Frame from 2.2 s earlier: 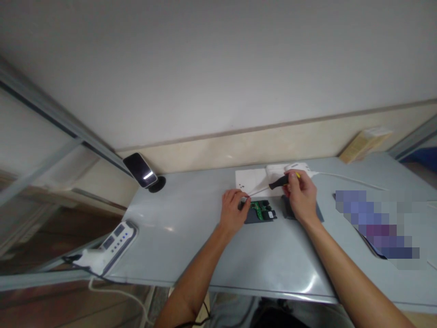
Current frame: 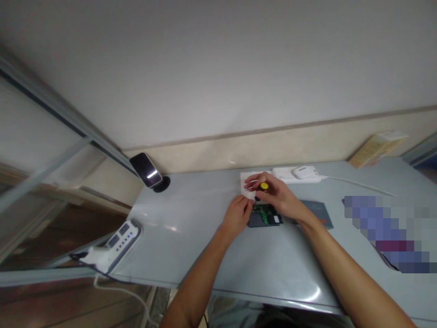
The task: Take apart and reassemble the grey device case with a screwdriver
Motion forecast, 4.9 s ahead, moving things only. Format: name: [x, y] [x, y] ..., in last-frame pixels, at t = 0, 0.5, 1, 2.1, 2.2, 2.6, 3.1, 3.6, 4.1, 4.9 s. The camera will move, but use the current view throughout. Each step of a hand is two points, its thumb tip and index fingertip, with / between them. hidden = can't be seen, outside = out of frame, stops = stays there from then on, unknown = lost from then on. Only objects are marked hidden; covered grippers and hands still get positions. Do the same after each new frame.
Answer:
black and yellow screwdriver: [260, 192] [265, 193] [266, 191] [261, 191] [264, 195] [266, 194] [275, 189] [295, 188] [293, 190] [290, 190]
left hand: [252, 200]/[254, 207] [251, 200]/[253, 207] [250, 199]/[253, 207] [251, 199]/[253, 207] [251, 199]/[253, 207] [251, 199]/[252, 208] [251, 199]/[253, 208] [256, 205]/[260, 206] [267, 219]/[270, 208] [270, 221]/[270, 215]
right hand: [255, 190]/[258, 189] [267, 183]/[270, 188] [261, 185]/[264, 186] [268, 182]/[259, 185] [265, 187]/[263, 186] [265, 187]/[265, 188] [271, 182]/[267, 185] [302, 171]/[297, 183] [296, 173]/[293, 184] [294, 175]/[288, 183]

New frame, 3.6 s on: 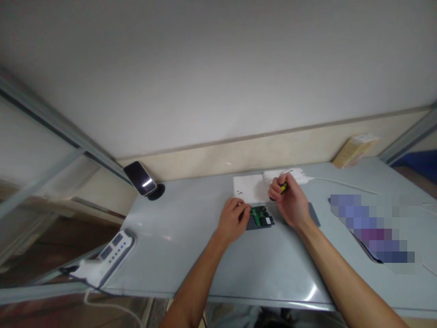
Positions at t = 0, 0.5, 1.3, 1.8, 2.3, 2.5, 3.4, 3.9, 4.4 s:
black and yellow screwdriver: [282, 190] [280, 191] [277, 191] [271, 199] [273, 193] [272, 196] [289, 189] [280, 191] [279, 189]
left hand: [248, 208]/[252, 209] [259, 221]/[262, 211] [262, 223]/[262, 217] [263, 225]/[262, 217] [265, 226]/[262, 212] [265, 227]/[263, 215] stops
right hand: [287, 173]/[284, 184] [282, 175]/[280, 186] [280, 177]/[275, 186] [268, 195]/[263, 203] [279, 183]/[266, 190] [274, 190]/[273, 191] [279, 183]/[284, 191] [284, 184]/[276, 191] [286, 180]/[278, 185]

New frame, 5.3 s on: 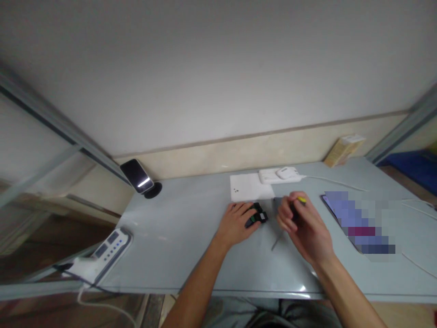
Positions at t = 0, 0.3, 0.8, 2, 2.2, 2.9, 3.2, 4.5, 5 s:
black and yellow screwdriver: [291, 213] [288, 243] [283, 313] [281, 223] [277, 222] [286, 190] [278, 189] [262, 188] [264, 189]
grey device base with green circuit board: [255, 216] [254, 216] [254, 216] [246, 217] [243, 217] [261, 222] [257, 217] [255, 211] [255, 211]
grey device case cover: [279, 207] [279, 207] [279, 207] [263, 220] [257, 218] [259, 212] [257, 210] [255, 203] [255, 203]
left hand: [258, 222]/[257, 213] [257, 221]/[258, 213] [256, 222]/[258, 211] [249, 231]/[245, 201] [250, 233]/[246, 201] [251, 223]/[249, 210] [243, 210]/[246, 208] [234, 192]/[238, 190] [238, 193]/[239, 192]

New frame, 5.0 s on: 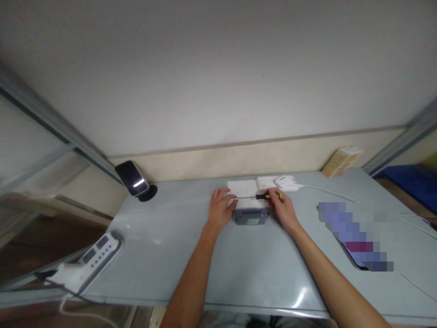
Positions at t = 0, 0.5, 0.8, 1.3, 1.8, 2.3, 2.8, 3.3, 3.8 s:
black and yellow screwdriver: [262, 197] [261, 197] [272, 192] [297, 201] [291, 201] [283, 202] [278, 207] [294, 221] [298, 221]
grey device base with green circuit board: [252, 220] [252, 220] [252, 220] [257, 222] [258, 221] [257, 221] [254, 226] [259, 225] [260, 228]
grey device case cover: [252, 211] [252, 211] [252, 211] [257, 213] [260, 212] [258, 212] [254, 215] [256, 219] [257, 223]
left hand: [235, 199]/[236, 198] [235, 200]/[236, 199] [233, 194]/[236, 191] [263, 219]/[265, 215] [262, 217]/[265, 215] [262, 217]/[265, 215] [260, 221]/[265, 219] [258, 226]/[265, 226] [254, 230]/[266, 228]
right hand: [269, 188]/[266, 194] [268, 188]/[265, 194] [286, 183]/[281, 190] [308, 182]/[307, 192] unknown

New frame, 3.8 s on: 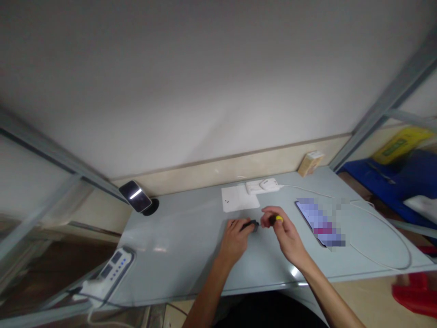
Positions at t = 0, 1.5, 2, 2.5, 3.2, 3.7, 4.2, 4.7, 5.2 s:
black and yellow screwdriver: [272, 220] [268, 221] [247, 205] [250, 205] [253, 206] [254, 206] [255, 206] [254, 207] [273, 211]
left hand: [246, 229]/[255, 226] [249, 238]/[261, 232] [249, 229]/[259, 227] [243, 219]/[247, 214] [234, 205]/[234, 201] [233, 204]/[234, 204] [231, 203]/[234, 203] [232, 205]/[235, 206] [233, 208]/[236, 203]
right hand: [274, 218]/[264, 214] [279, 225]/[273, 218] [253, 206]/[249, 202] [257, 206]/[253, 202] [265, 206]/[258, 203] [266, 205]/[259, 203] [267, 205]/[260, 203] [267, 205]/[260, 203] [288, 207]/[280, 207]

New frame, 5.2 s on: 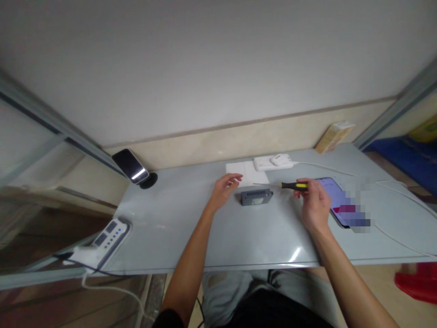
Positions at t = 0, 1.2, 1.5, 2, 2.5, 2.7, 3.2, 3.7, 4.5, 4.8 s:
black and yellow screwdriver: [286, 186] [262, 186] [256, 184] [269, 165] [254, 172] [252, 173] [251, 173] [253, 173] [259, 172] [260, 171]
left hand: [239, 181]/[243, 177] [247, 197]/[251, 188] [246, 198]/[251, 187] [247, 198]/[251, 188] [222, 180]/[226, 179] [226, 181]/[230, 179] [229, 181]/[231, 181] [230, 181]/[232, 181] [236, 179]/[236, 179] [233, 175]/[233, 173]
right hand: [308, 180]/[295, 181] [268, 185]/[262, 169] [262, 183]/[250, 175] [280, 155]/[276, 155] [264, 168]/[261, 167] [261, 171]/[259, 167] [262, 171]/[260, 167] [264, 170]/[261, 167] [271, 167]/[266, 164] [272, 166]/[267, 165]

